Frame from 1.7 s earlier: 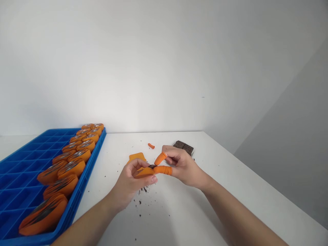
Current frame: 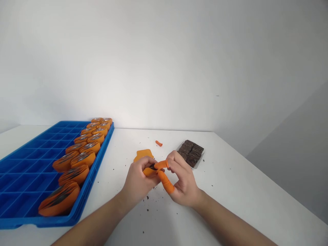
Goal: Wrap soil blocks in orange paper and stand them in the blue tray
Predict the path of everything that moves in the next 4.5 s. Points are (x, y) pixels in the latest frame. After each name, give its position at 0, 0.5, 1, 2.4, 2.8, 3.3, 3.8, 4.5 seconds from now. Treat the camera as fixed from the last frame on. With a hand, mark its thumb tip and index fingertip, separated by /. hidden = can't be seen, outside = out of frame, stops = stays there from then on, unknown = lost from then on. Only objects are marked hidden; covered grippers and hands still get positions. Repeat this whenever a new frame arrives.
orange paper pouch: (150, 171) (150, 173) (151, 172) (150, 163) (103, 181) (50, 163) (65, 156) (67, 154)
left hand: (162, 175)/(159, 169) (156, 176)/(157, 169) (154, 173)/(154, 163) (152, 170)/(158, 171) (100, 179)/(109, 182) (48, 161)/(53, 164) (60, 158)/(64, 159) (62, 157)/(66, 157)
right hand: (162, 170)/(158, 171) (157, 176)/(155, 176) (155, 175)/(155, 179) (161, 169)/(164, 170) (158, 174)/(155, 171) (162, 162)/(156, 163) (165, 159)/(157, 159) (163, 160)/(156, 162)

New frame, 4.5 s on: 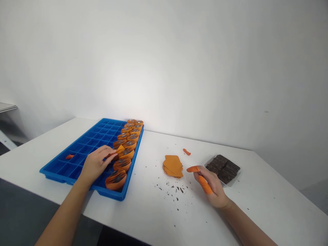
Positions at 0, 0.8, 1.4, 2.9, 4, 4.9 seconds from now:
left hand: (115, 153)/(116, 153) (117, 154)/(115, 158) (117, 152)/(110, 160) (115, 153)/(117, 152) (114, 155)/(118, 153) unknown
right hand: (198, 174)/(190, 174) (199, 175)/(189, 175) (198, 175)/(189, 176) (195, 176)/(186, 179) (192, 175)/(188, 182) (194, 181)/(189, 187)

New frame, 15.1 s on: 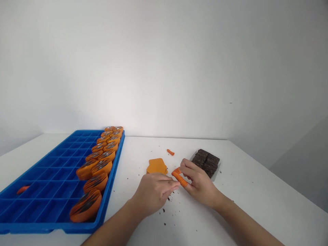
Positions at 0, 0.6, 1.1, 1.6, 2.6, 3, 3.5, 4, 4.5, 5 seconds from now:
left hand: (177, 186)/(183, 186) (186, 204)/(175, 202) (177, 198)/(193, 201) (178, 195)/(194, 187) (166, 181)/(162, 177) (165, 180)/(164, 182) (166, 184)/(156, 188) (163, 178)/(159, 189) (164, 174)/(165, 181) (171, 176)/(169, 170)
right hand: (176, 173)/(177, 179) (176, 173)/(182, 182) (180, 173)/(181, 180) (181, 173)/(184, 180) (175, 179)/(179, 184) (174, 181)/(185, 190) (174, 179)/(189, 188) (175, 174)/(185, 184) (171, 180)/(171, 175) (181, 165)/(179, 171)

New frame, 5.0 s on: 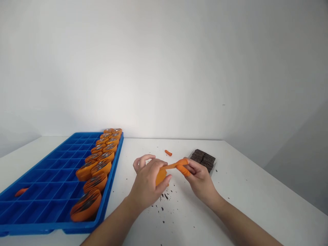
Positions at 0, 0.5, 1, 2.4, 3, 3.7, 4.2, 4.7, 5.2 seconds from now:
orange paper pouch: (163, 173) (163, 173) (162, 179) (163, 181) (164, 185) (166, 187) (164, 181) (164, 181) (166, 181)
flat dark soil block: hidden hidden hidden hidden (195, 166) (194, 164) (194, 165) (194, 162) (186, 159)
left hand: (169, 175)/(167, 169) (168, 174)/(171, 179) (171, 179)/(172, 187) (166, 178)/(154, 189) (165, 180)/(154, 189) (167, 181)/(156, 189) (168, 179)/(157, 183) (168, 181)/(162, 181) (174, 187)/(163, 176)
right hand: (178, 164)/(177, 170) (172, 172)/(175, 177) (173, 174)/(176, 179) (194, 159)/(194, 157) (196, 173)/(192, 161) (196, 166)/(195, 161) (200, 159)/(197, 162) (200, 159)/(198, 160) (194, 155)/(194, 163)

